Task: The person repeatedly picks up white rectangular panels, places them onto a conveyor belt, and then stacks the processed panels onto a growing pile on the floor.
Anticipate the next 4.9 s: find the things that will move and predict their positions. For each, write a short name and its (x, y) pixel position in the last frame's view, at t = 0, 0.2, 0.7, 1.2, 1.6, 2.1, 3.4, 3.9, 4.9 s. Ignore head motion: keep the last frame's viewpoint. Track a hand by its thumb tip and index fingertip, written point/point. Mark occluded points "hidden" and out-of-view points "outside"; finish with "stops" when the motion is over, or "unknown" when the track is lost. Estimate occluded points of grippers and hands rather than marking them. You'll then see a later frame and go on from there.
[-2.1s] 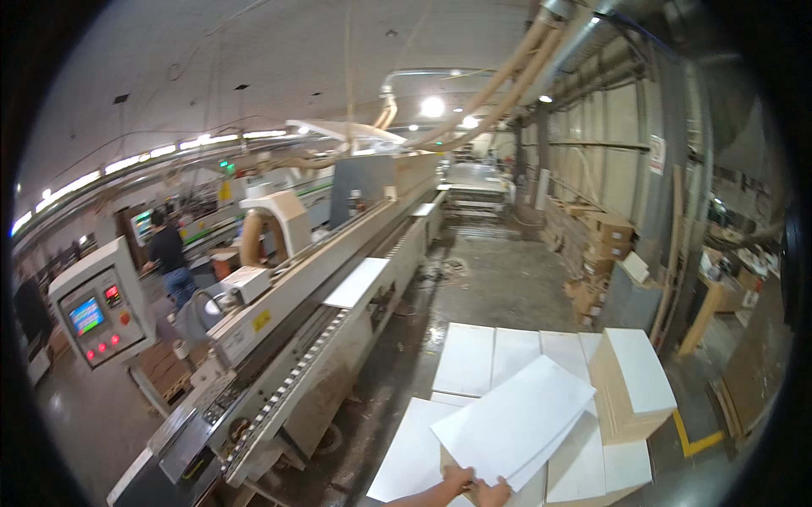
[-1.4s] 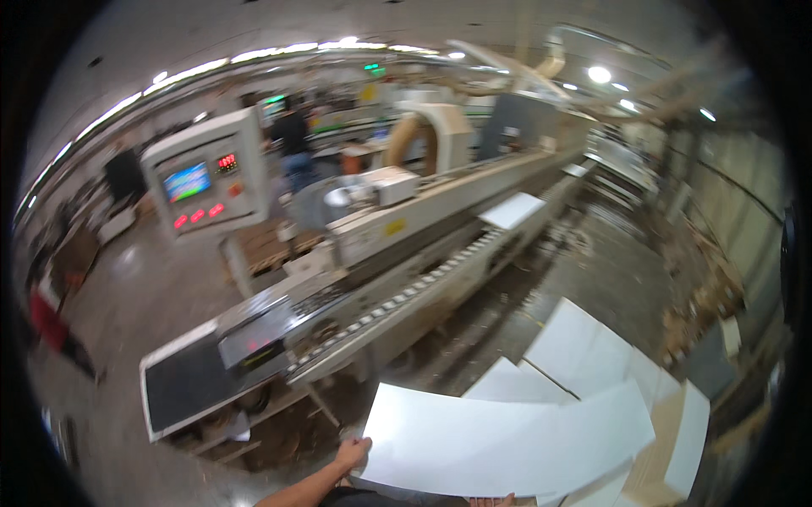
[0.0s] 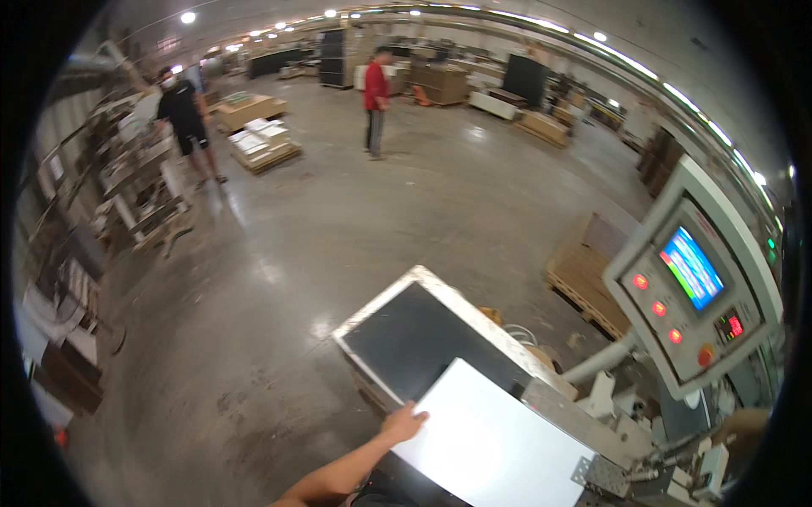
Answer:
white rectangular panel: (495, 446) (494, 453) (533, 479) (555, 499) outside hidden hidden hidden hidden
left hand: (426, 414)/(410, 405) (424, 419)/(408, 409) (456, 442)/(445, 438) (499, 464)/(487, 459) (470, 490)/(471, 473) (414, 495)/(410, 491) unknown

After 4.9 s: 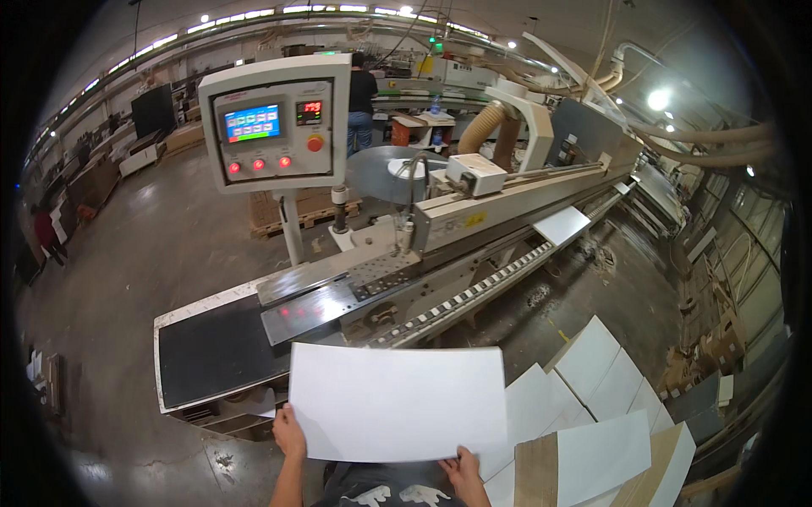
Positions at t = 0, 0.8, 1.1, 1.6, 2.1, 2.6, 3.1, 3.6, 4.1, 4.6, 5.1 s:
white rectangular panel: (397, 403) (301, 321) (324, 303) (372, 285) (406, 283) (458, 289) (592, 210) stops
white rectangular panel: (604, 456) (604, 456) (604, 456) (604, 456) (604, 456) (604, 456) (609, 452) (610, 451) (600, 449) (527, 461) (395, 395)
left hand: (291, 407)/(296, 418) (249, 390)/(248, 396) (252, 385)/(252, 393) (293, 366)/(290, 375) (347, 338)/(346, 338) (378, 322)/(372, 315) (426, 436)/(423, 430) (484, 457)/(483, 454) (477, 457)/(474, 456) (458, 446)/(446, 447) (301, 391)/(302, 399)
right hand: (461, 448)/(455, 447) (391, 358)/(415, 347) (400, 355)/(421, 347) (438, 331)/(455, 323) (456, 390)/(464, 394) (524, 504)/outside (546, 503)/outside (539, 491)/(540, 496) (524, 473)/(513, 475) (517, 503)/(503, 500) (454, 446)/(442, 452)

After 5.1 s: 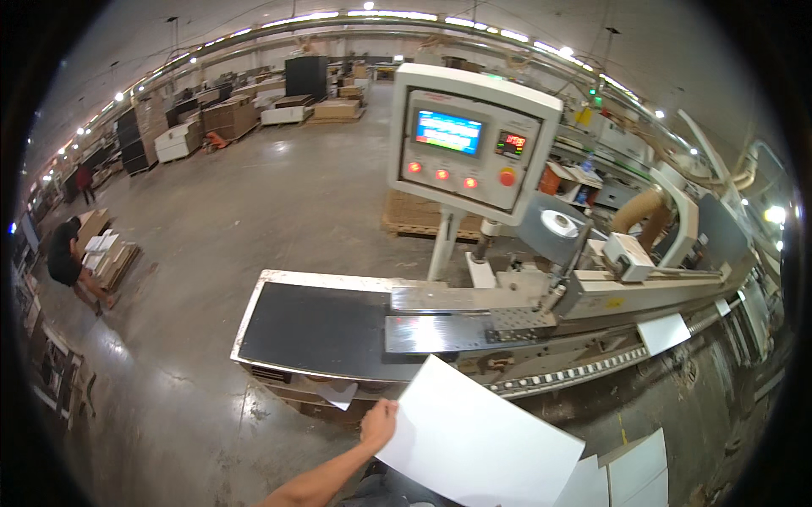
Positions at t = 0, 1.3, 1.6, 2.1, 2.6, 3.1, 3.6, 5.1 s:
white rectangular panel: (480, 441) (459, 359) (490, 357) (519, 347) (570, 366) (638, 397) stops
left hand: (394, 404)/(389, 410) (346, 370)/(341, 375) (367, 370)/(360, 374) (438, 366)/(432, 365) (480, 351)/(479, 363) (484, 414)/(481, 407) (510, 497)/(512, 490) outside
right hand: (494, 503)/(479, 503) (489, 404)/(480, 415) (507, 399)/(502, 409) (549, 405)/(542, 412) outside outside outside outside

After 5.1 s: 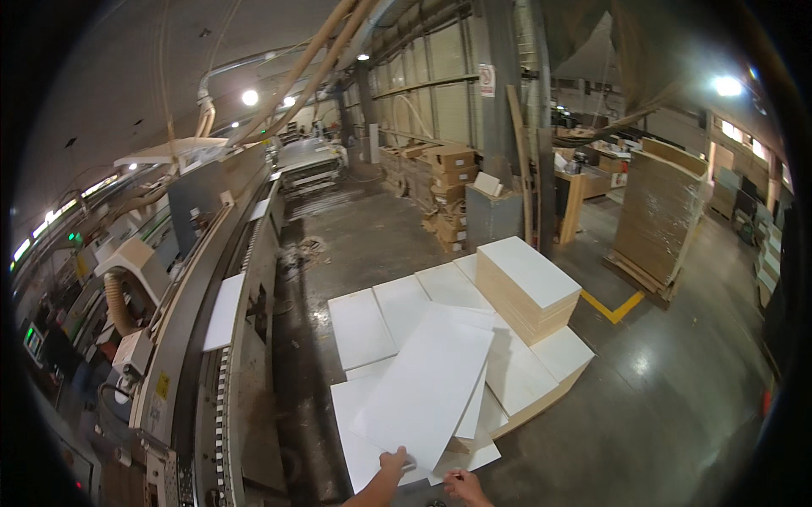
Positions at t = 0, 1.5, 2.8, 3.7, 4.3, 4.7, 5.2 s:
white rectangular panel: (425, 390) outside (217, 472) (255, 256) stops
white rectangular panel: (472, 406) (472, 406) (472, 406) (433, 425) (367, 500) outside outside
left hand: (406, 450)/(400, 455) outside outside (398, 489)/(396, 490) outside unknown
right hand: (450, 477)/(452, 474) outside/(258, 500) (426, 459)/(424, 465) (435, 506)/outside (447, 474)/(436, 479) outside outside

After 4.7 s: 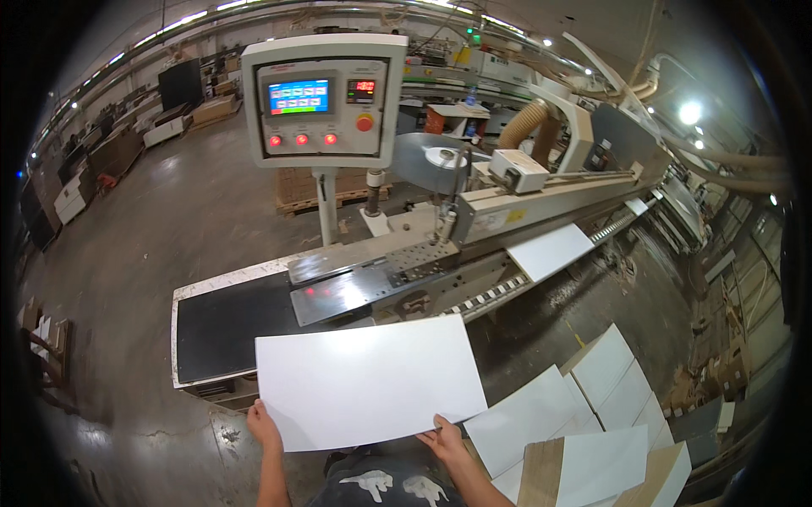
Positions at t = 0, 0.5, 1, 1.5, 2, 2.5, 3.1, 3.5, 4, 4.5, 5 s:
white rectangular panel: (368, 383) (319, 343) (322, 329) (359, 319) (400, 305) (426, 301) (478, 286) (567, 257) stops
white rectangular panel: (604, 464) (604, 464) (604, 464) (604, 464) (604, 464) (604, 464) (604, 464) (592, 464) (586, 450) (527, 464) (468, 431)
left hand: (257, 402)/(266, 408) (237, 388)/(241, 396) (237, 374)/(236, 380) (255, 371)/(254, 377) (287, 357)/(283, 363) (356, 331)/(356, 336) (391, 300)/(389, 309) (401, 353)/(393, 343) (500, 425)/(495, 418) (480, 446)/(473, 452) (399, 395)/(392, 402)
right hand: (437, 416)/(429, 415) (388, 365)/(387, 367) (388, 359)/(387, 364) (411, 360)/(415, 364) (439, 344)/(445, 349) (490, 336)/(487, 344) (516, 497)/(512, 498) (538, 501)/outside (543, 484)/(528, 482) (482, 488)/(468, 487) (492, 483)/(483, 472)

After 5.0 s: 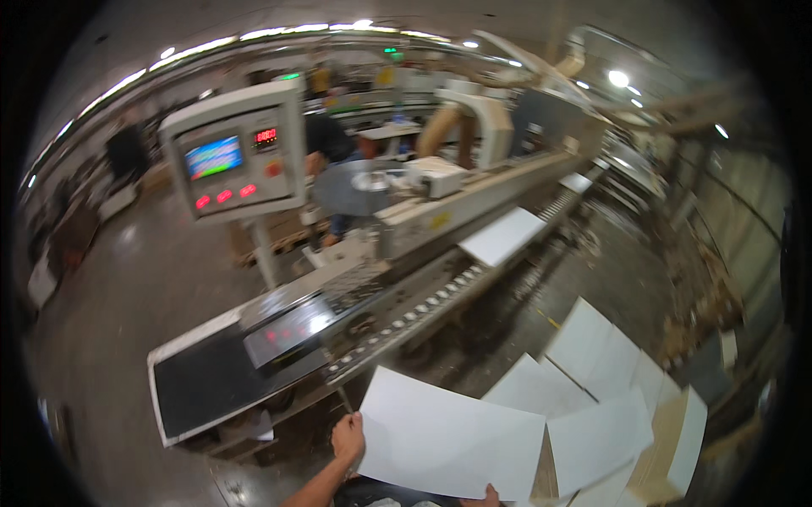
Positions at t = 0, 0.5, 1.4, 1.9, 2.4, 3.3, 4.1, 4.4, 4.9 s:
white rectangular panel: (447, 437) (277, 387) (270, 335) (333, 296) (371, 279) (447, 289) (605, 321) stops
white rectangular panel: (601, 439) (601, 439) (601, 439) (601, 439) (601, 439) (601, 439) (587, 434) (582, 429) (534, 458)
left hand: (357, 416)/(356, 424) (216, 436)/(229, 441) (215, 418)/(212, 427) (241, 401)/(236, 408) (287, 376)/(285, 382) (340, 322)/(339, 321) (414, 410)/(410, 402) (452, 418)/(448, 412) (468, 455)/(463, 460)
right hand: (487, 481)/(475, 473) (363, 414)/(357, 419) (344, 389)/(345, 396) (373, 363)/(382, 373) (409, 329)/(414, 338) (521, 493)/(524, 504) (531, 484)/(536, 492) (543, 475)/(530, 477) (465, 492)/(456, 494)

